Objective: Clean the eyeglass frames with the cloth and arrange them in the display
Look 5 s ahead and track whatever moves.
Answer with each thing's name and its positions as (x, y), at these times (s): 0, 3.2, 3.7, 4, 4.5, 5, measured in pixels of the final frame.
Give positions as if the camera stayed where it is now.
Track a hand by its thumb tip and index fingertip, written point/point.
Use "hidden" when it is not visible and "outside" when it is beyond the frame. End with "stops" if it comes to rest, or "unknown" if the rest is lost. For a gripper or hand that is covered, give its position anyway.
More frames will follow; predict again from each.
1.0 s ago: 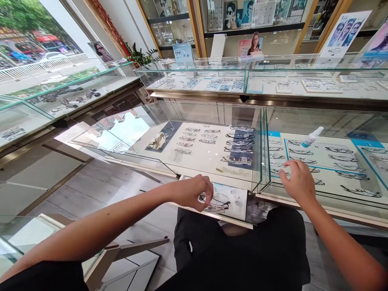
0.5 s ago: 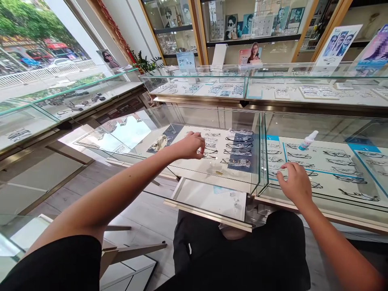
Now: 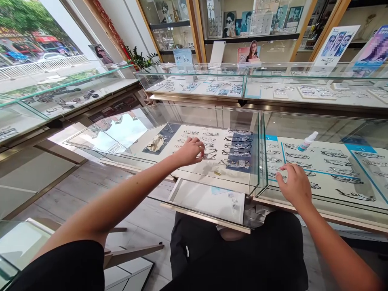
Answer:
bunch of thin metal eyeglass frames: (210, 138) (214, 142) (215, 164) (218, 198) (210, 153) (212, 132)
left hand: (202, 157)/(201, 158) (210, 146)/(210, 146) unknown

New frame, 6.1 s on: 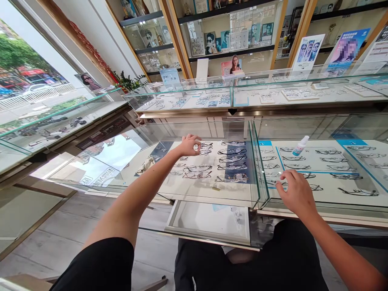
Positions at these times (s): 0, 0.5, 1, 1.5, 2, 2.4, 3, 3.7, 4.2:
bunch of thin metal eyeglass frames: (204, 148) (203, 147) (205, 146) (209, 135) (207, 135) (210, 136) (209, 136) (209, 137) (206, 138)
left hand: (199, 153)/(198, 151) (195, 157)/(199, 151) (200, 150)/(204, 146) (205, 139)/(208, 138) (199, 146)/(199, 147) (202, 138)/(203, 139) (202, 137)/(204, 139) (202, 138)/(204, 139) (194, 157)/(195, 157)

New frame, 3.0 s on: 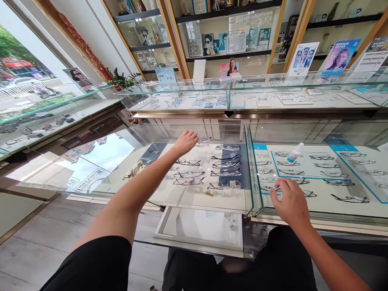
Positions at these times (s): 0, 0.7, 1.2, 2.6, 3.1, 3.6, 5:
bunch of pinkish thin eyeglass frames: (189, 178) (189, 178) (189, 178) (193, 177) (193, 164) (195, 154) (192, 155)
bunch of dark eyeglass frames: (226, 172) (226, 172) (226, 172) (226, 172) (226, 172) (226, 172) (223, 164)
left hand: (196, 141)/(198, 143) (196, 142)/(198, 143) (187, 162)/(188, 162) (190, 183)/(189, 182) (189, 170)/(192, 165) (190, 160)/(193, 155) (173, 173)/(168, 169)
right hand: (274, 188)/(276, 189) (274, 188)/(276, 189) (274, 189)/(276, 189) (275, 189)/(277, 189) (275, 189)/(277, 189) (275, 188)/(276, 189) (227, 166)/(228, 166)

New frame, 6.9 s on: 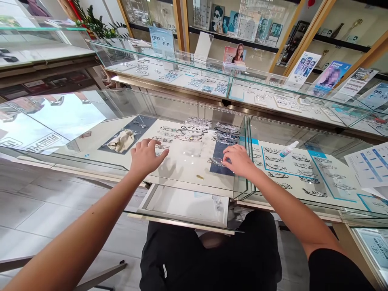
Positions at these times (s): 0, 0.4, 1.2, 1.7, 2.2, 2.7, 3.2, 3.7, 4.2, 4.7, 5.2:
glass display case door: (184, 223) (184, 222) (186, 193) (187, 188) stops
gold wire eyeglasses with tag: (221, 163) (221, 142) (220, 142) (221, 137) (230, 129) (234, 128) (236, 130) (238, 128) (237, 131) (256, 120) (241, 119)
left hand: (167, 149)/(161, 144) (176, 221)/(178, 187) (183, 185)/(159, 181) (210, 189)/(205, 199) (240, 130)/(234, 133) (239, 125)/(233, 132) (240, 128)/(234, 134) (239, 125)/(233, 131) (239, 124)/(233, 131) (234, 121)/(228, 126) (236, 124)/(237, 117)
right hand: (223, 161)/(225, 165) (223, 146)/(224, 151) (224, 146)/(223, 149) (228, 139)/(226, 143) (243, 129)/(236, 130) (239, 128)/(237, 130) (239, 129)/(239, 132) (242, 127)/(241, 130) (242, 128)/(240, 131) (261, 119)/(259, 121) (249, 124)/(248, 128)

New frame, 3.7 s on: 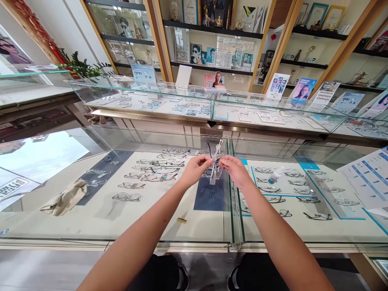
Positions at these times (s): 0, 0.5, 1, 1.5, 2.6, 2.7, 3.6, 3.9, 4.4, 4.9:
beige cleaning cloth: (65, 198) (65, 198) (65, 198) (65, 198) (65, 198) (65, 198) (70, 199) (61, 212) (55, 188) (194, 158)
gold wire eyeglasses with tag: (217, 160) (217, 163) (236, 148) (217, 152) (216, 171) (215, 170) (229, 162) stops
left hand: (215, 160)/(211, 165) (215, 158)/(212, 165) (210, 154)/(207, 158) (211, 160)/(212, 150) (198, 152)/(204, 150) (199, 153)/(204, 149) (75, 200)/(66, 201) (59, 210)/(44, 213) (19, 182)/(37, 178) (185, 153)/(186, 149)
right hand: (221, 160)/(221, 163) (220, 161)/(220, 164) (239, 149)/(239, 150) (224, 159)/(225, 163) (222, 171)/(224, 176) (221, 172)/(222, 177) (236, 174)/(237, 174) (238, 173)/(238, 173) (241, 175)/(240, 174) (234, 168)/(233, 168)

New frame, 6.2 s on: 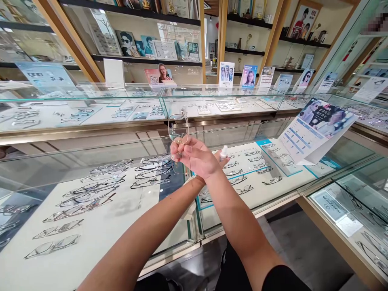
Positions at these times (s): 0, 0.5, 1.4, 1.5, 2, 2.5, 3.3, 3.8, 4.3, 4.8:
beige cleaning cloth: (190, 211) (190, 211) (190, 211) (190, 211) (190, 211) (190, 211) (190, 211) (190, 211) (173, 215) (133, 221)
small spray bottle: hidden (146, 158) (123, 173) (126, 172) (131, 175) (136, 177) outside outside outside outside
gold wire eyeglasses with tag: (178, 136) (176, 140) (146, 164) (144, 166) (152, 160) (158, 153) (177, 145) (182, 142) stops
right hand: (184, 148)/(183, 150) (178, 148)/(180, 151) (144, 172)/(153, 173) (142, 173)/(151, 176) (152, 163)/(157, 166) (159, 156)/(163, 159) (176, 146)/(178, 147) (181, 143)/(184, 144) stops

